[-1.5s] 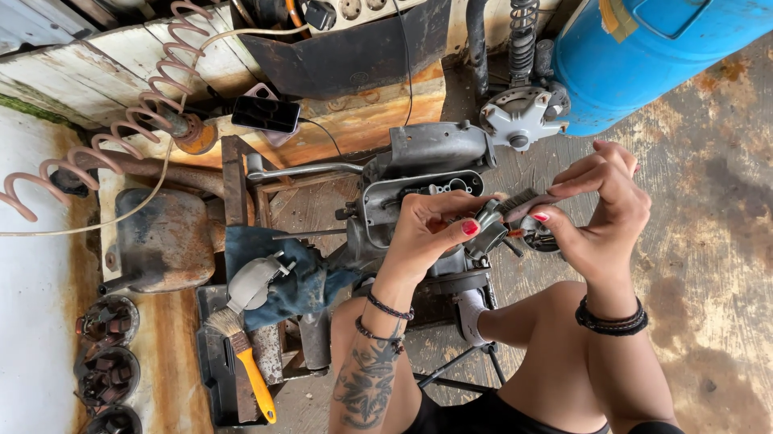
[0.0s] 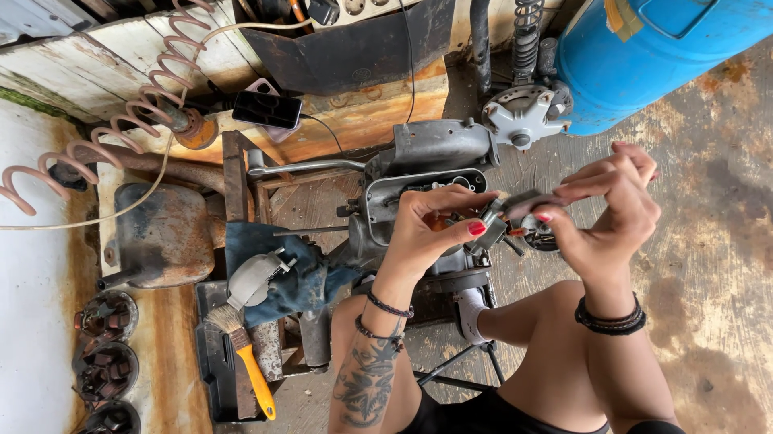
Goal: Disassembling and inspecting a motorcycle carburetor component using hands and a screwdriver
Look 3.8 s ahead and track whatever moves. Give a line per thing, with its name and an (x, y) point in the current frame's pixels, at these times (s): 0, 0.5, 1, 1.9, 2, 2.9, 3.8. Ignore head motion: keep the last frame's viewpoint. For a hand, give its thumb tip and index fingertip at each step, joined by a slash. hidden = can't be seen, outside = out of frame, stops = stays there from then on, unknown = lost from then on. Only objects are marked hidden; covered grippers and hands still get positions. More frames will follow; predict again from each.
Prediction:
small metal carburetor part: (490, 225) (492, 225) (489, 206) (489, 204) (488, 204) (497, 212) (502, 214)
folded gray-brown sandpaper: (529, 204) (531, 205) (535, 200) (534, 203) (533, 204) (537, 214) (542, 218)
left hand: (488, 225)/(494, 197) (492, 231)/(497, 198) (497, 215)/(488, 184) (500, 214)/(483, 184) (499, 214)/(481, 183) (503, 225)/(491, 190) (510, 233)/(500, 199)
right hand: (539, 212)/(564, 199) (541, 214)/(560, 200) (539, 192)/(559, 198) (532, 191)/(557, 203) (529, 194)/(554, 203) (548, 209)/(558, 199) (555, 213)/(567, 205)

